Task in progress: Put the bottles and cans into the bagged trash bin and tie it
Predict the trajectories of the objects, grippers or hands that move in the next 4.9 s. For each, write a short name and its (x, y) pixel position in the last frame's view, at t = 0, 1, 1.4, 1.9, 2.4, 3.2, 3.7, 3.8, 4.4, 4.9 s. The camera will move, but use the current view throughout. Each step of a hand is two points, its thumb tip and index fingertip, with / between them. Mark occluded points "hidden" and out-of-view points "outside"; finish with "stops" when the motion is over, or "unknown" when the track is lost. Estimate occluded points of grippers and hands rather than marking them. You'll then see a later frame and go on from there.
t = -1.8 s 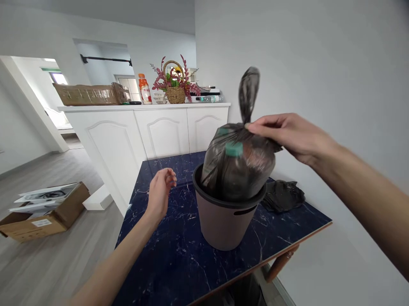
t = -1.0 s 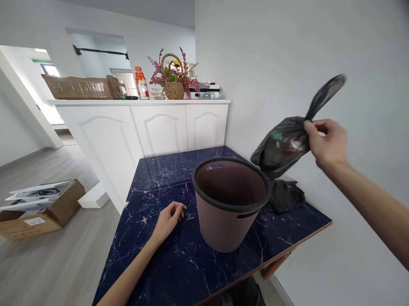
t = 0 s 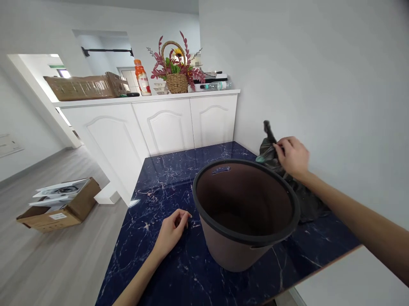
filled black trash bag: (271, 156) (276, 165) stops
black bin liner: (311, 204) (311, 204) (311, 204) (309, 206) (324, 265) outside hidden outside hidden hidden
left hand: (189, 214)/(190, 221) (189, 215)/(189, 223) (189, 218)/(189, 224) (189, 217)/(189, 223) (191, 218)/(189, 226) outside/(220, 298) outside outside (166, 274)/(159, 274) outside
right hand: (275, 145)/(276, 146) (282, 212)/(295, 197) (291, 225)/(291, 217) (305, 226)/(300, 222) (344, 271)/(327, 261) outside unknown

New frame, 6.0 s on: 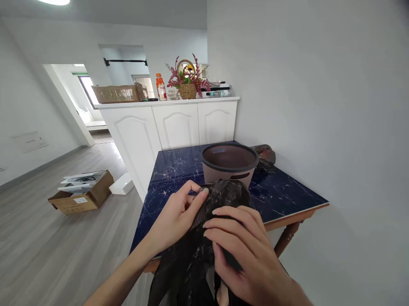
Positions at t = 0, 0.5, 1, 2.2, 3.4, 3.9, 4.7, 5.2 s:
black bin liner: (199, 242) (191, 248) (187, 241) (240, 168) (241, 186) (242, 182) (231, 162) (228, 165)
left hand: (209, 192)/(202, 202) (196, 175)/(194, 186) unknown
right hand: (221, 240)/(206, 236) (231, 232)/(233, 229) (215, 239)/(223, 205) (270, 163)/(276, 151) unknown

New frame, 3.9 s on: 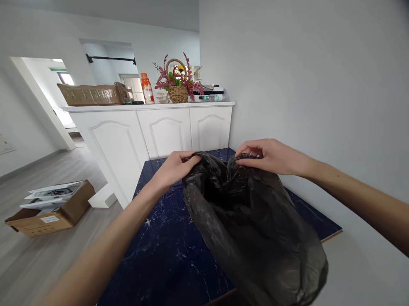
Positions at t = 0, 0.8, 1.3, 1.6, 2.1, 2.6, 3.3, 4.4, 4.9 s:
black bin liner: (252, 221) (236, 191) (233, 196) (227, 198) (224, 199) (247, 193) hidden (303, 178) (303, 178)
mauve plastic trash bin: (224, 232) (224, 232) (224, 232) (224, 232) (224, 232) (237, 223) hidden (294, 202) (294, 202)
left hand: (203, 157)/(208, 164) (191, 165)/(196, 160) (191, 218)/(194, 225) (197, 234)/(199, 230) (182, 224)/(180, 232) (181, 222)/(177, 233) (184, 228)/(178, 238) (184, 199)/(183, 203) (183, 202)/(184, 206)
right hand: (237, 160)/(237, 161) (278, 169)/(265, 163) (278, 233)/(271, 240) (260, 253)/(246, 244) (248, 219)/(241, 205) (257, 211)/(257, 205) unknown

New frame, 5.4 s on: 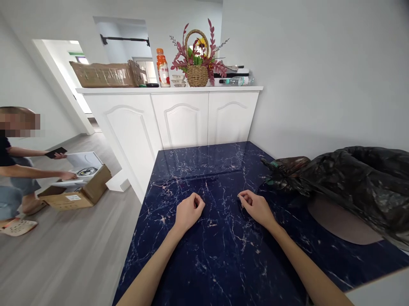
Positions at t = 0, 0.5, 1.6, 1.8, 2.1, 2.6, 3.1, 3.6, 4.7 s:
filled black trash bag: (287, 172) (287, 172) (287, 172) (293, 170) (292, 170) (281, 173) (270, 175) (271, 175) (260, 175)
left hand: (200, 201)/(200, 205) (202, 201)/(201, 204) (203, 201)/(200, 206) (203, 201)/(200, 206) (203, 202)/(200, 207) (203, 202)/(200, 207) (203, 202)/(200, 207) (203, 202)/(201, 207) (208, 204)/(205, 209)
right hand: (240, 197)/(239, 198) (240, 197)/(238, 198) (263, 188)/(265, 182) (267, 188)/(272, 180) (268, 190)/(274, 180) (259, 192)/(261, 181) (243, 198)/(240, 188) (251, 192)/(252, 177) (242, 196)/(245, 192)

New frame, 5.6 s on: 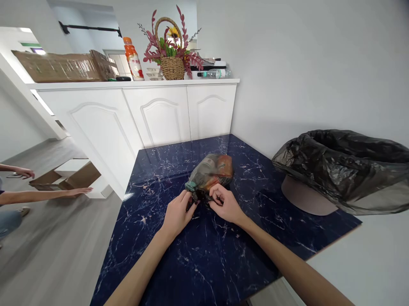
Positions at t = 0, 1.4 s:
filled black trash bag: (211, 174) (215, 194)
left hand: (197, 201)/(194, 202) (185, 205)/(185, 214)
right hand: (210, 201)/(211, 198) (258, 181)/(258, 180)

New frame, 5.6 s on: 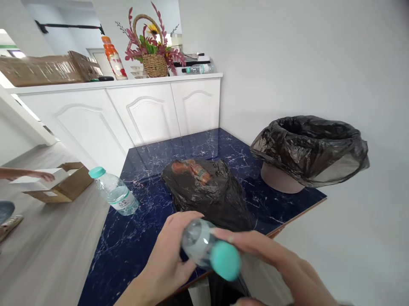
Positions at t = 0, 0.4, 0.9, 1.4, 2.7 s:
filled black trash bag: (208, 191) (208, 191) (208, 191) (208, 191) (191, 200)
clear water bottle with teal cap: (208, 247) (90, 227) (96, 222) (101, 217) (101, 217)
left hand: (201, 243)/(202, 217) (120, 221)/(104, 214) unknown
right hand: (237, 298)/(230, 244) (256, 202)/(255, 193) (249, 199)/(249, 198) (249, 196)/(249, 195) (203, 193)/(196, 189)

